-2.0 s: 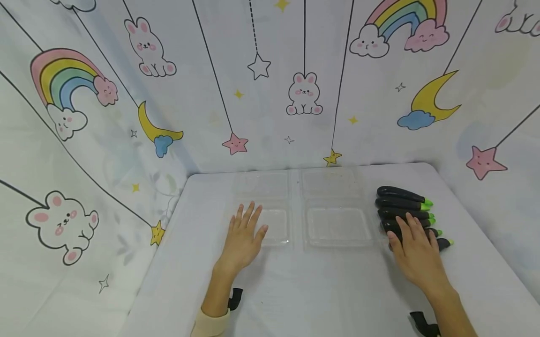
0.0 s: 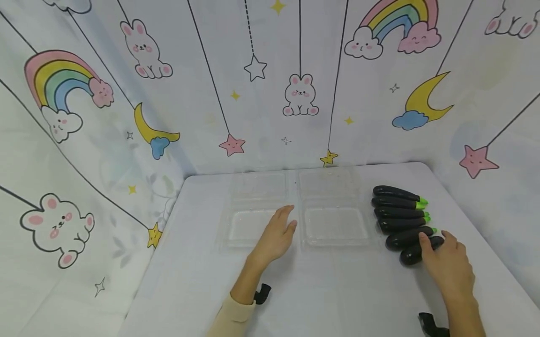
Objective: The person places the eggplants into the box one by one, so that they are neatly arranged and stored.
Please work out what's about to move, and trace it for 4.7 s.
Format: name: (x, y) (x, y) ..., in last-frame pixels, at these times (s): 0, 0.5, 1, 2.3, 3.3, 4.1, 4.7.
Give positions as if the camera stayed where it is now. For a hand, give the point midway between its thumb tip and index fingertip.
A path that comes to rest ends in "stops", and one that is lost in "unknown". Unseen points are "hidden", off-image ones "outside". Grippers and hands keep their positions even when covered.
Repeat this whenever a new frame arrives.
dark eggplant with green stem: (420, 251) (420, 251) (421, 248) (420, 245) (425, 223) (407, 196) (395, 188)
left hand: (296, 213) (302, 211) (302, 214) (303, 226) stops
right hand: (440, 234) (442, 238) (438, 251) (434, 253) (449, 231) (427, 211) (411, 205)

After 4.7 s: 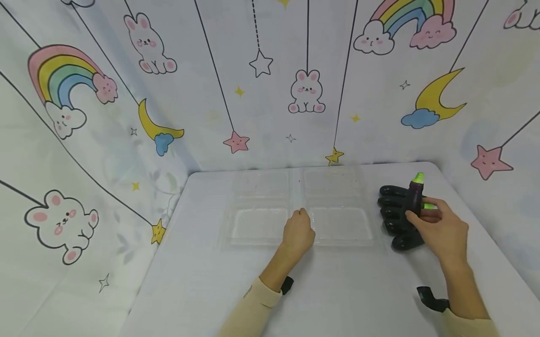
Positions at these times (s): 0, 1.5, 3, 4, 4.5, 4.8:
dark eggplant with green stem: (414, 199) (370, 190) (346, 201) (336, 208) stops
right hand: (420, 206) (374, 194) (349, 203) (340, 210) stops

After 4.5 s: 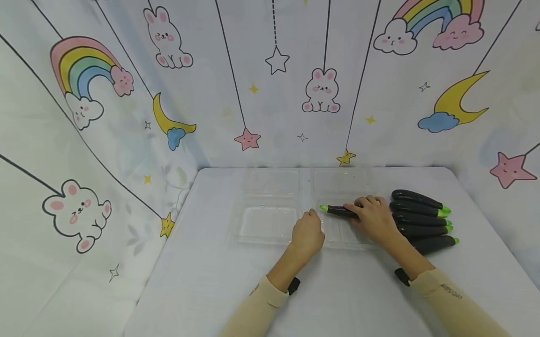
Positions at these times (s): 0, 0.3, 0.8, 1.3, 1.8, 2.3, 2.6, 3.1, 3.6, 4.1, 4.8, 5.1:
dark eggplant with green stem: (433, 244) (433, 244) (433, 244) (433, 244) (433, 244) (433, 244) (433, 244) (433, 244) (437, 263) (437, 261) (433, 259) (436, 254)
right hand: (351, 213) (351, 213) (353, 212) (362, 206) (388, 202) (409, 207) (419, 213) (433, 227) (444, 243) (444, 257) (442, 255) (457, 247)

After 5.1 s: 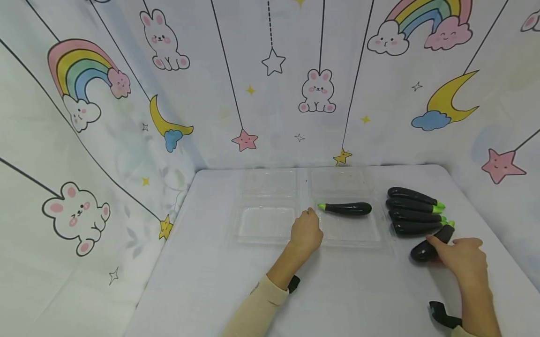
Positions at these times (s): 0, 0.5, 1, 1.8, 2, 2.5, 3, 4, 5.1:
dark eggplant with green stem: (431, 243) (434, 232) (429, 219) (406, 195) (400, 193) (387, 191) (373, 196) (348, 212) (345, 217)
right hand: (451, 241) (451, 230) (443, 220) (416, 203) (411, 201) (396, 198) (380, 200) (357, 215) (351, 220)

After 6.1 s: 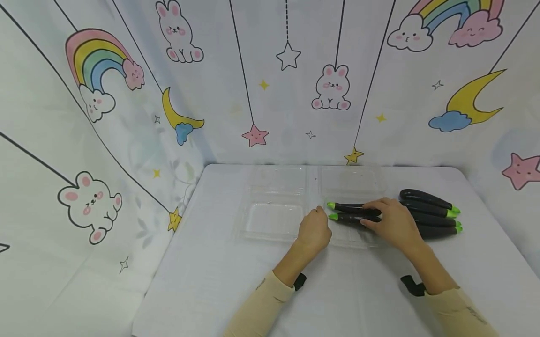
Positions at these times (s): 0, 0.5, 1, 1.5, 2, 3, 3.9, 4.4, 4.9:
dark eggplant with green stem: (434, 230) (434, 230) (434, 230) (434, 230) (434, 230) (429, 232) (444, 218) (438, 206) (418, 199)
right hand: (367, 216) (389, 208) (413, 211) (432, 221) (440, 233) (438, 235) (447, 220) (441, 209) (425, 202)

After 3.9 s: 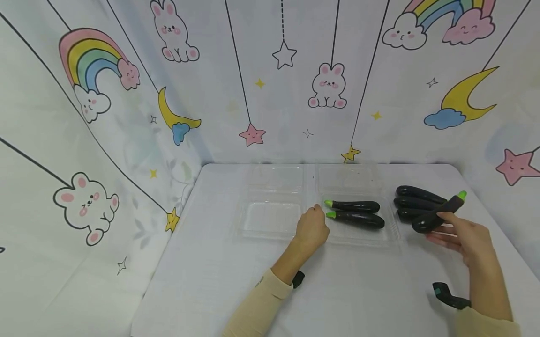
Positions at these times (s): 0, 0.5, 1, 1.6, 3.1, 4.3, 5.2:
dark eggplant with green stem: (439, 213) (433, 202) (414, 195) (395, 197) (359, 224) (360, 232) (360, 232)
right hand: (442, 216) (437, 205) (421, 198) (404, 200) (367, 229) (369, 218) (434, 208)

